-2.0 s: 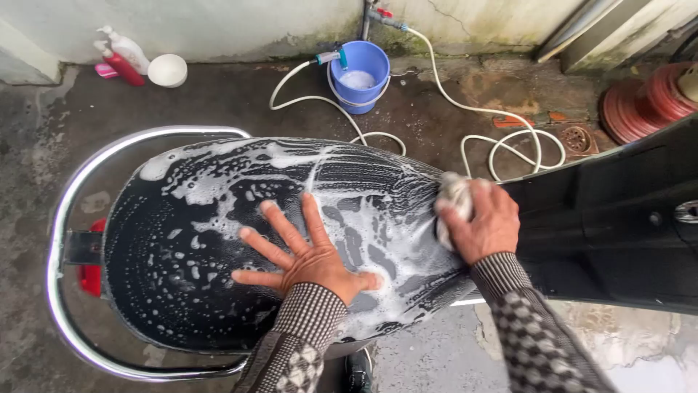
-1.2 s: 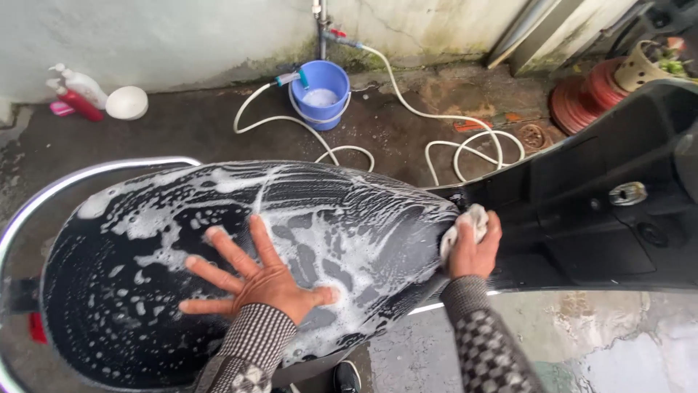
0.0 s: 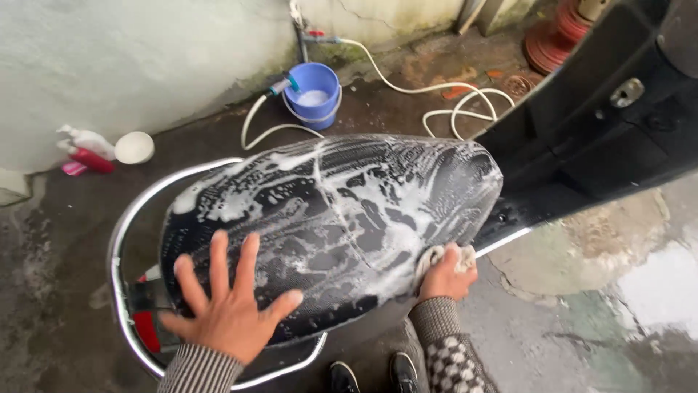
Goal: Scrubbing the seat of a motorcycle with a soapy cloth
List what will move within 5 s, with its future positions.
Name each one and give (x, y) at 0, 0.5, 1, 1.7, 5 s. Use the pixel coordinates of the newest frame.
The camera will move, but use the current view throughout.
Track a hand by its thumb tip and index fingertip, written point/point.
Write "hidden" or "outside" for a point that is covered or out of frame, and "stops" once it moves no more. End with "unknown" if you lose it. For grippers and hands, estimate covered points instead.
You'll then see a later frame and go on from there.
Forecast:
soapy off-white cloth: (445, 262) (391, 252) (329, 252) (311, 277) (197, 161)
left hand: (308, 283)/(267, 229) (299, 297)/(246, 251) (274, 280)/(248, 261) (361, 281)/(334, 253) (203, 172)/(214, 159)
right hand: (413, 259)/(436, 264) (358, 247)/(388, 230) (295, 258)/(308, 216) (387, 198)/(402, 148) (415, 180)/(415, 149)

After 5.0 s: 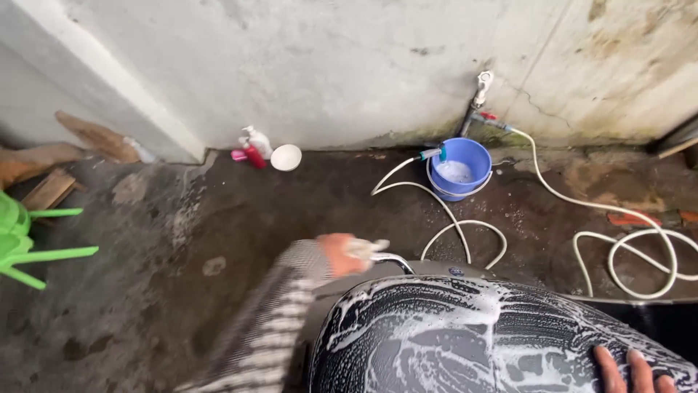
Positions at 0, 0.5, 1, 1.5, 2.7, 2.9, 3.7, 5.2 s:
soapy off-white cloth: (363, 250) (273, 334) outside outside (451, 386) (426, 335) (587, 329) (567, 323)
left hand: (367, 268)/(375, 249) (285, 340)/(263, 325) outside outside outside/(354, 362) outside/(348, 360) outside/(350, 362) outside
right hand: (592, 382)/(604, 344) outside/(597, 349) outside/(597, 356) outside/(595, 349) outside/(443, 344) (423, 372)/(427, 308) (567, 332)/(565, 300) (556, 338)/(554, 299)

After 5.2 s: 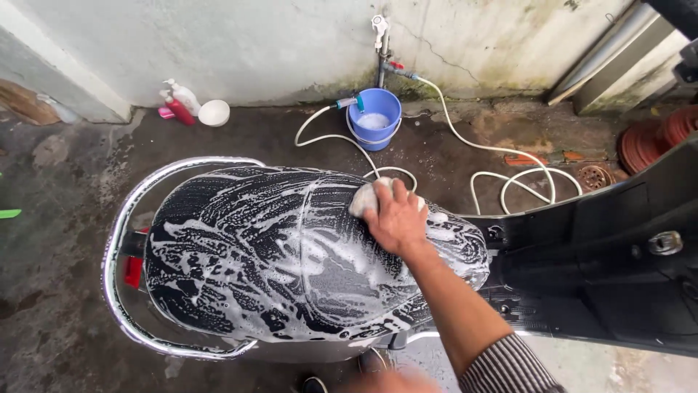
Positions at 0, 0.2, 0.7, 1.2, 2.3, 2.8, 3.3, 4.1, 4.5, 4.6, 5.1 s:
soapy off-white cloth: (378, 201) (410, 209) (339, 225) (294, 203) (268, 195) (272, 188) (256, 217) (392, 199) (348, 178) (413, 197) (337, 178)
left hand: outside/(383, 388) (345, 304)/(342, 258) (351, 281)/(366, 211) (297, 222)/(289, 189) (277, 219)/(272, 192) (280, 204)/(270, 178) (281, 236)/(266, 205) (276, 260)/(255, 208) (266, 269)/(270, 246) (268, 266)/(273, 250) (266, 264)/(272, 256)
right hand: (367, 210)/(373, 186) (404, 219)/(412, 196) (332, 262)/(341, 219) (365, 284)/(365, 257) (184, 365)/(194, 330) unknown

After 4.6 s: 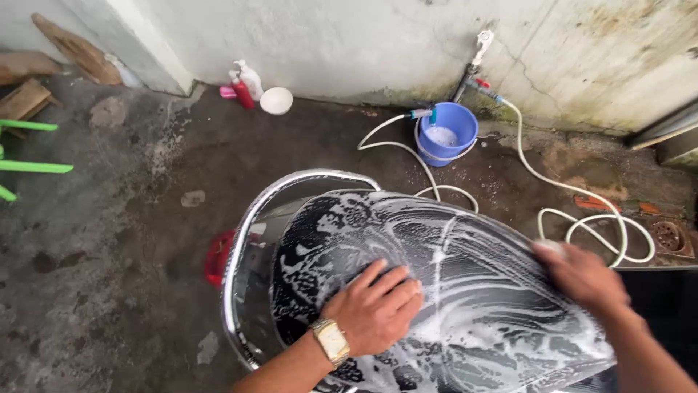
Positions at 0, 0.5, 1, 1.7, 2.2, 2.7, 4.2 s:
soapy off-white cloth: (553, 251) (470, 214) (518, 288) (516, 345) (473, 318) (568, 302) (561, 305)
left hand: (413, 313)/(419, 295) (409, 310)/(415, 301) (404, 309)/(413, 301) (402, 306)/(415, 297) (403, 304)/(419, 296) (402, 304)/(421, 297) (492, 337)/(497, 285)
right hand: (534, 239)/(550, 248) (455, 223)/(468, 209) (494, 299)/(515, 275) (482, 349)/(514, 329) (442, 345)/(461, 302) (519, 302)/(547, 283) (541, 320)/(560, 295)

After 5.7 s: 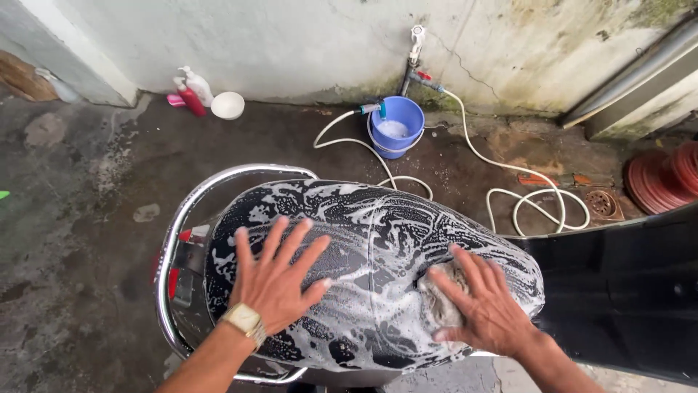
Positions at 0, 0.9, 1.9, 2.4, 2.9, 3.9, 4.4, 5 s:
soapy off-white cloth: (449, 295) (317, 193) (480, 225) (483, 233) (519, 308) (442, 211) (463, 234) (492, 256)
left hand: (331, 280)/(329, 236) (324, 288)/(312, 240) (326, 285)/(315, 235) (324, 286)/(315, 240) (390, 271)/(322, 230) (432, 281)/(363, 214) (433, 275)/(359, 210) (437, 279)/(365, 211)
right hand: (432, 338)/(424, 271) (300, 184)/(317, 174) (457, 203)/(459, 204) (478, 228)/(493, 228) (526, 286)/(522, 295) (430, 187)/(443, 192) (462, 203)/(469, 206) (505, 220)/(508, 222)

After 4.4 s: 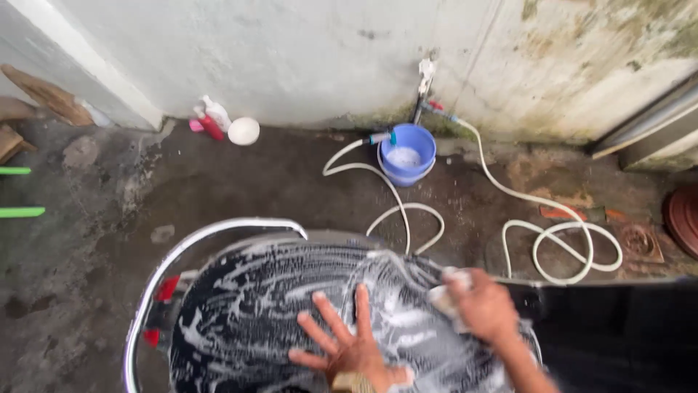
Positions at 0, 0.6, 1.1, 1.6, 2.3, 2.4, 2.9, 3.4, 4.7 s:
soapy off-white cloth: (452, 293) (482, 319) (502, 310) (514, 331) outside (524, 383) (468, 297) (397, 268) (346, 248)
left hand: (407, 349)/(332, 272) (411, 353)/(340, 272) (410, 362)/(347, 275) (411, 366)/(349, 274) (411, 372)/(352, 278) stops
right hand: (450, 261)/(462, 260) (497, 282)/(503, 280) (515, 294)/(519, 292) (540, 324)/(542, 319) (530, 385)/(528, 382) (530, 357)/(534, 354) (464, 286)/(477, 292) (392, 259)/(403, 258) (360, 205)/(379, 202)

